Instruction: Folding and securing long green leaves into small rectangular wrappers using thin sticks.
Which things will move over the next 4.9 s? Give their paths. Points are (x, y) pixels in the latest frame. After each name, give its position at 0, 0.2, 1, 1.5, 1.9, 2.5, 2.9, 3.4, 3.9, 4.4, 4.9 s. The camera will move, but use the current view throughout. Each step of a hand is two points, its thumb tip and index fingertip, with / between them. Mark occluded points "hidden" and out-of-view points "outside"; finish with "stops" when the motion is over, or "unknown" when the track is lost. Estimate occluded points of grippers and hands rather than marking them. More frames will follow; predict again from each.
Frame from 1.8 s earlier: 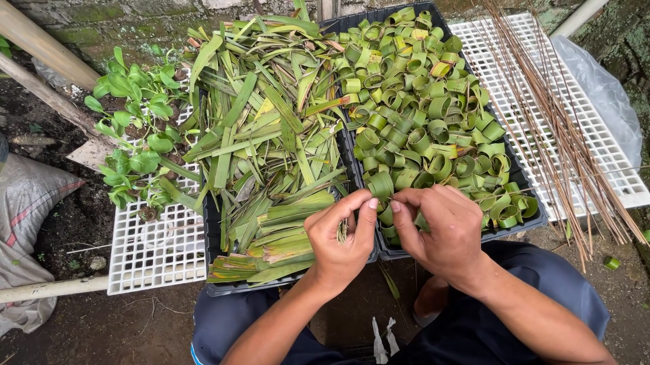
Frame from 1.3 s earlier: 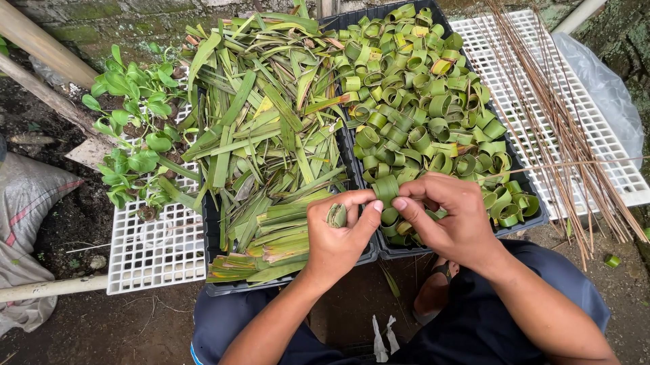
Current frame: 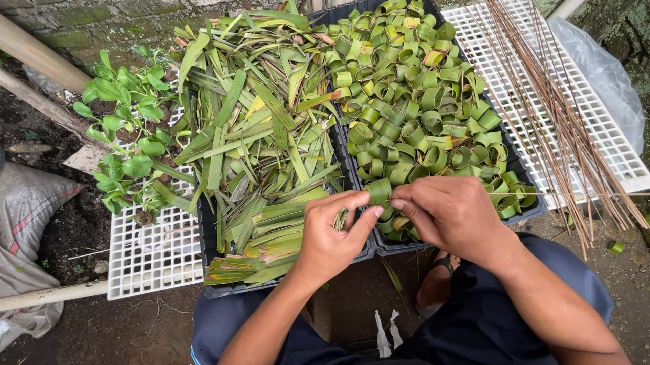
thin brown stick: (538, 194) (533, 189) (558, 267) (587, 182) (573, 183) (566, 189) (554, 205) (567, 181) (581, 153) (465, 163) (364, 83)
bunch of green leaf strips: (341, 218) (342, 220) (339, 207) (370, 151) (385, 182) (385, 206) (388, 215) (390, 195) (370, 183) (286, 146) (264, 143)
rolled green leaf ring: (379, 192) (379, 193) (356, 181) (401, 136) hidden hidden hidden hidden hidden hidden hidden
left hand: (374, 204)/(379, 203) (378, 204)/(380, 205) (354, 193)/(357, 194) (400, 152)/(389, 156) (420, 202)/(436, 182) (420, 227)/(424, 226) (423, 237)/(422, 234) (409, 180)/(427, 217) (379, 167)/(401, 188) (290, 131)/(310, 131) (264, 129)/(283, 134)
right hand: (397, 195)/(392, 199) (397, 198)/(394, 202) (398, 206)/(389, 210) (453, 160)/(451, 159) (416, 187)/(425, 169) (418, 191)/(422, 181) (403, 204)/(393, 206) (440, 164)/(424, 160) (385, 135)/(372, 105) (323, 242)/(336, 246) (357, 238)/(381, 238)

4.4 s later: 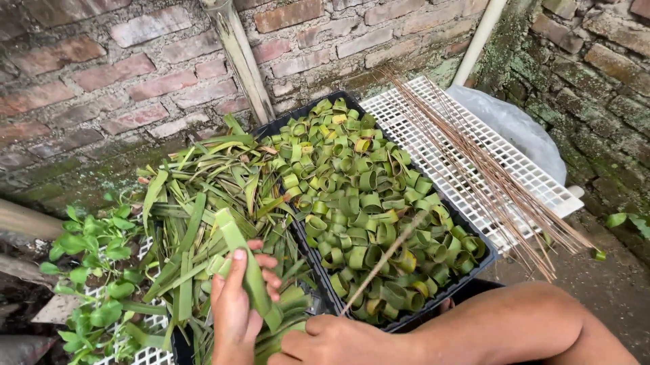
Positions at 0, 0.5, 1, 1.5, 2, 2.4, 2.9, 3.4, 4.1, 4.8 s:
thin brown stick: (386, 260) (294, 201) (295, 237) stops
bunch of green leaf strips: (242, 266) (223, 267) (275, 254) (278, 272) (318, 294) (319, 319) (233, 327) (224, 317) (205, 329) (226, 306)
green leaf strip: hidden hidden hidden (332, 242) (325, 257) (333, 281) (314, 332) (323, 320) (331, 331) (330, 326)
left hand: (243, 252)/(263, 245) (220, 254)/(241, 251) (287, 260)/(295, 248) (286, 265)/(302, 254) (351, 303)/(349, 300) (350, 303)/(340, 306) (210, 292)/(215, 283) (226, 288)/(235, 281) (228, 302)/(233, 297) (269, 297)/(281, 298)
right hand: (287, 364)/(301, 364) (325, 343)/(351, 334) (355, 333)/(325, 265) (341, 230)/(336, 232) (305, 278)/(291, 250) (309, 296)/(293, 287) (296, 359)/(285, 334) (300, 352)/(300, 348) (298, 354)/(304, 346) (306, 342)/(300, 327)

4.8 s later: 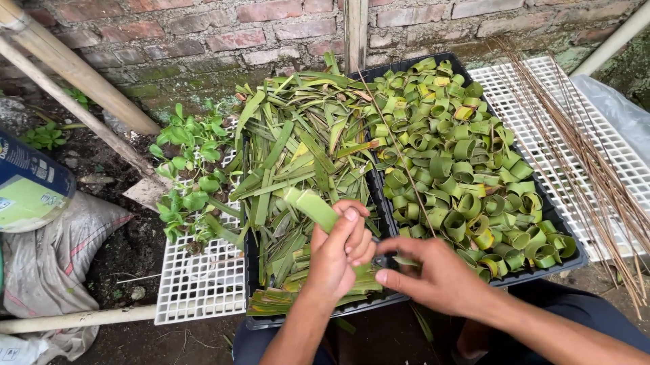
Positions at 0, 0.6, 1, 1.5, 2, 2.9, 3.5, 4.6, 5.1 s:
bunch of green leaf strips: (320, 213) (415, 250) (366, 228) (350, 219) (335, 207) (365, 226) (387, 270) (393, 286) (393, 291)
green leaf strip: (406, 263) (466, 246) (446, 235) (416, 249) (397, 241) (399, 230) (414, 242) (414, 246) (420, 248)
left hand: (361, 217)/(370, 222) (443, 274)/(446, 285) (416, 234)/(414, 222) (394, 217)/(397, 221) (370, 204)/(375, 195) (392, 222)/(396, 205) (397, 227)/(420, 223) (398, 234)/(422, 231) (406, 247)/(422, 238)
right hand: (382, 268)/(375, 255) (455, 254)/(418, 218) (434, 247)/(401, 213) (403, 249)/(377, 225) (413, 255)/(399, 232) (411, 255)/(405, 255) (417, 247)/(417, 259) (421, 261)/(414, 256) (425, 251)/(419, 254)

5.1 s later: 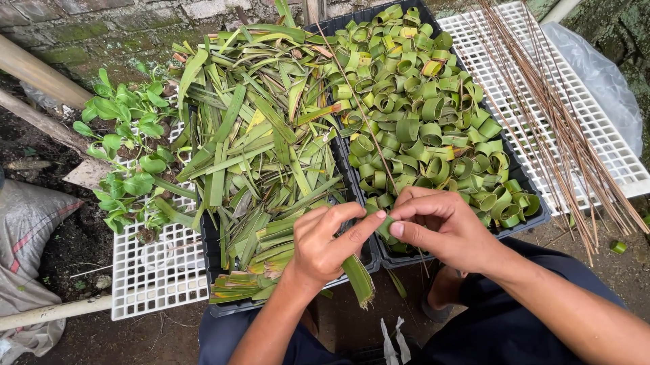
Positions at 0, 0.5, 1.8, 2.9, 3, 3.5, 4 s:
thin brown stick: (370, 132) (370, 132) (370, 132) (370, 132) (370, 134) (444, 174) (548, 231)
bunch of green leaf strips: (356, 276) (319, 217) (339, 228) (286, 215) (285, 210) (289, 220) (324, 235)
green leaf strip: (385, 226) (379, 199) (381, 207) (332, 180) (330, 175) (331, 184) (367, 197)
left hand: (368, 228)/(386, 215) (371, 208)/(374, 207) (374, 207)/(380, 223) (339, 193)/(347, 183) (336, 190)/(344, 178) (338, 196)/(346, 183) (369, 208)/(372, 218)
right hand: (391, 227)/(385, 231) (388, 211)/(377, 205) (390, 212)/(384, 209) (427, 250)/(413, 263) (417, 256)/(410, 269) (382, 257)/(367, 261) (397, 212)/(390, 213)

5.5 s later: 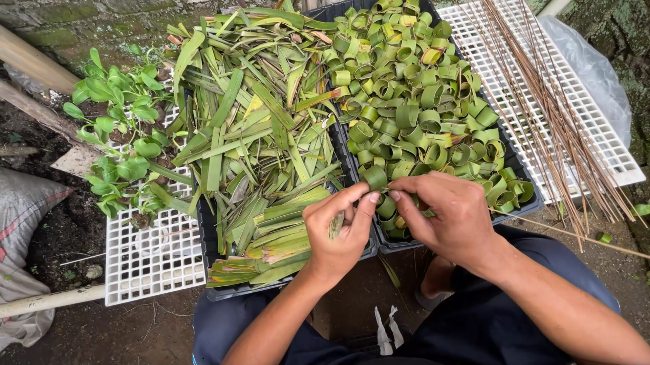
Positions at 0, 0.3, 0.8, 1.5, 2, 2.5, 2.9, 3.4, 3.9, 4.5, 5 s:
thin brown stick: (538, 224) (537, 203) (536, 166) (535, 158) (532, 156) (539, 164) (536, 172) (539, 230) (534, 156) (576, 168) (582, 169)
bunch of green leaf strips: (336, 223) (334, 214) (331, 208) (326, 212) (330, 211) (338, 210) (340, 210) (354, 216) (319, 189) (324, 184) (332, 178)
green leaf strip: (375, 178) (376, 178) (380, 184) (379, 191) (380, 186) (379, 188) (379, 188) (357, 173) (365, 193) (361, 173) hidden
left hand: (372, 193)/(375, 187) (374, 191)/(376, 192) (374, 198)/(378, 200) (370, 205)/(376, 208) (371, 201)/(379, 201) (375, 202)/(377, 197) (378, 200)/(378, 204) (357, 186)/(362, 191) (367, 210)/(372, 204) (364, 189)/(351, 199) (368, 184)/(372, 171)
right hand: (396, 188)/(390, 190) (397, 182)/(393, 188) (397, 186)/(396, 194) (394, 191)/(390, 197) (397, 190)/(397, 194) (395, 193)/(394, 198) (395, 195)/(392, 199) (399, 196)/(395, 197) (414, 189)/(411, 194) (464, 154)/(463, 164) (450, 163)/(444, 165)

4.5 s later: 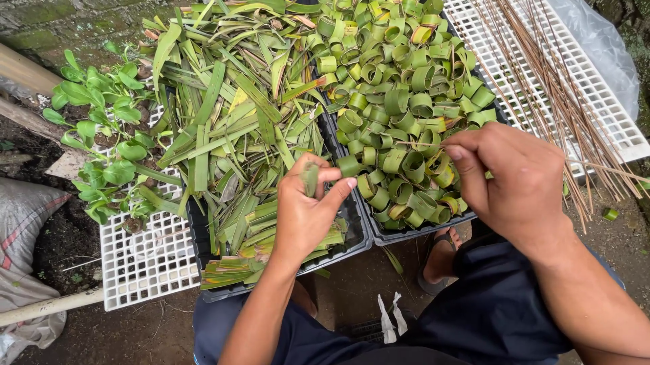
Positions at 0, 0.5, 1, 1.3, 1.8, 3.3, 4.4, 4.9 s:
thin brown stick: (567, 160) (577, 159) (373, 147) (347, 131) stops
bunch of green leaf strips: (310, 179) (317, 173) (296, 173) (307, 177) (382, 208) (308, 179) (359, 245) (359, 249)
green leaf strip: hidden hidden hidden hidden hidden (358, 189) (381, 193) (378, 196)
left hand: (352, 183)/(339, 194) (356, 177)/(360, 162) (344, 175)/(346, 154) (356, 183)/(361, 169) (412, 232)/(396, 241) (353, 179)/(351, 163) (361, 189)/(381, 184) (359, 190)/(380, 186)
right hand: (453, 141)/(453, 152) (441, 150)/(434, 152) (390, 216)/(382, 223) (392, 214)/(382, 224) (381, 211)/(389, 202) (371, 226)/(365, 230) (392, 198)/(400, 172) (393, 205)/(399, 178)

